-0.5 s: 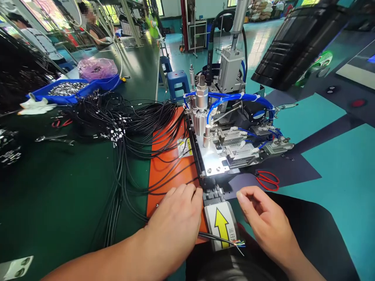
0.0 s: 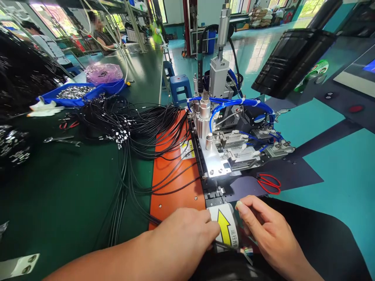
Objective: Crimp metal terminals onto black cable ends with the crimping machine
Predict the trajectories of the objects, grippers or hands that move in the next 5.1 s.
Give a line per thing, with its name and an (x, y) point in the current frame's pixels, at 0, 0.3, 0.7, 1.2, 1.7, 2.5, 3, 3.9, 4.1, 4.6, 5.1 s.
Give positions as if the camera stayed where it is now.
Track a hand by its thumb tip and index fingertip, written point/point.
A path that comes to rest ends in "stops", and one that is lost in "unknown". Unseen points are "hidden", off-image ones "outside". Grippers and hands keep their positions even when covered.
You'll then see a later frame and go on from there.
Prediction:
black cable with stripped end: (220, 244) (225, 234) (227, 228) (224, 207) (220, 202) (219, 194) stops
black cable with stripped end: (226, 247) (228, 237) (229, 231) (224, 215) (222, 252) (219, 241) stops
left hand: (210, 244)/(214, 244) (210, 238)/(212, 242) (212, 234)/(218, 229) (224, 220)/(219, 230) (222, 206)/(221, 213) (220, 200)/(216, 211) (220, 200)/(216, 210) (217, 199)/(214, 205) stops
right hand: (239, 207)/(239, 219) (242, 223)/(230, 212) (239, 231)/(231, 218) (237, 229)/(232, 203) (243, 266)/(239, 260) (236, 190)/(230, 195) (233, 189)/(233, 199) (230, 187)/(228, 195) (233, 184)/(228, 193) (229, 193)/(227, 196) (231, 188)/(229, 197)

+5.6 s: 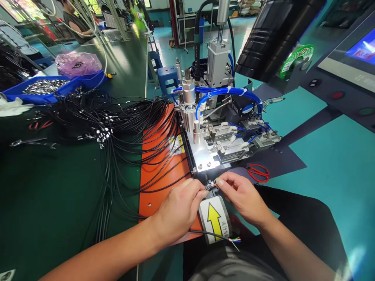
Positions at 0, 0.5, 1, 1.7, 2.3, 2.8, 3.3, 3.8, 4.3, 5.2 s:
right hand: (217, 180)/(219, 190) (216, 179)/(217, 188) (217, 180)/(217, 188) (217, 180)/(217, 188) (217, 180)/(217, 188) (217, 180)/(217, 188) (218, 181)/(217, 185) (222, 188)/(215, 184) (223, 187)/(216, 182) (219, 180)/(218, 184)

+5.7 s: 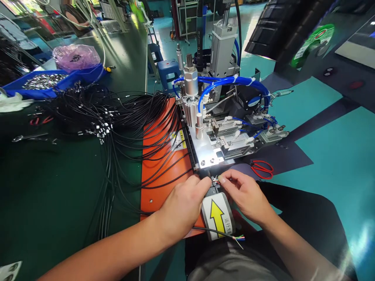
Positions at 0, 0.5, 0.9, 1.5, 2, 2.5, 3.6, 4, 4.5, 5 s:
black cable with stripped end: (209, 184) (208, 184) (209, 184) (208, 185) (209, 184) (208, 185) (205, 184) (206, 184) (206, 183) (169, 189)
left hand: (204, 190)/(205, 195) (204, 190)/(205, 195) (203, 190)/(205, 194) (200, 193)/(202, 196) (198, 193)/(202, 196) (198, 192)/(202, 196) (192, 198)/(205, 190) (195, 193)/(200, 192) (194, 202)/(198, 194) (211, 227)/(217, 212)
right hand: (220, 178)/(220, 184) (221, 177)/(220, 184) (219, 177)/(220, 184) (221, 183)/(220, 189) (222, 180)/(221, 184) (220, 177)/(219, 182) (220, 176)/(222, 184) (221, 176)/(222, 185) (224, 178)/(226, 185) (229, 237)/(226, 240)

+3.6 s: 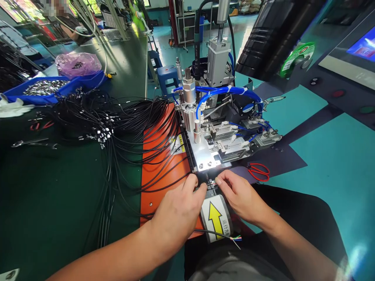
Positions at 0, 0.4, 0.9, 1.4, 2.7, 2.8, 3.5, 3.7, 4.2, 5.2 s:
black cable with stripped end: (204, 187) (204, 187) (204, 186) (168, 192) stops
black cable with stripped end: (211, 233) (211, 233) (211, 233) (215, 228) (210, 188) stops
left hand: (191, 200)/(203, 192) (193, 195)/(199, 195) (193, 204)/(197, 197) (209, 227)/(215, 213) (207, 192)/(209, 197) stops
right hand: (217, 179)/(219, 187) (219, 179)/(220, 188) (221, 180)/(224, 188) (227, 238)/(224, 240) (223, 195)/(219, 185) (223, 195)/(219, 185) (224, 193)/(221, 190) (221, 191)/(221, 193) (219, 192)/(219, 193) (219, 182)/(219, 189)

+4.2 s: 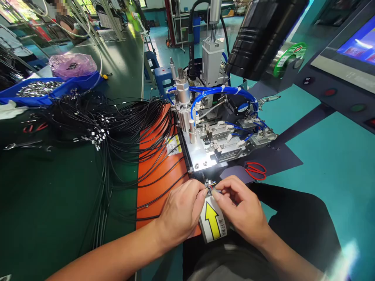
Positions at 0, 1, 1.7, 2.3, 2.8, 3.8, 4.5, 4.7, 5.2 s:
left hand: (204, 192)/(204, 197) (205, 193)/(204, 198) (198, 192)/(206, 188) (194, 192)/(205, 189) (193, 193)/(205, 189) (198, 196)/(211, 186) (200, 195)/(209, 188) stops
right hand: (215, 192)/(216, 193) (215, 182)/(215, 188) (215, 179)/(214, 185) (215, 179)/(214, 185) (215, 180)/(214, 186) (215, 179)/(214, 185) (218, 179)/(217, 183) (213, 186)/(215, 192) (213, 184)/(214, 190)

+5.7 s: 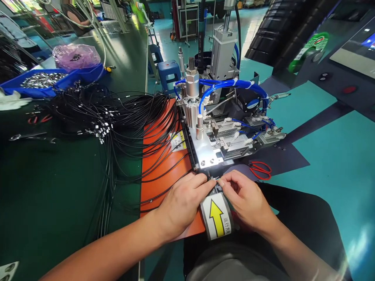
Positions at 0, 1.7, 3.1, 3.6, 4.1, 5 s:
black cable with stripped end: (209, 184) (203, 184) (166, 190) stops
bunch of black cables with terminals: (139, 112) (139, 112) (131, 113) (123, 116) (101, 127) (168, 186)
left hand: (208, 191)/(216, 185) (195, 192)/(200, 192) (178, 101)/(174, 100) unknown

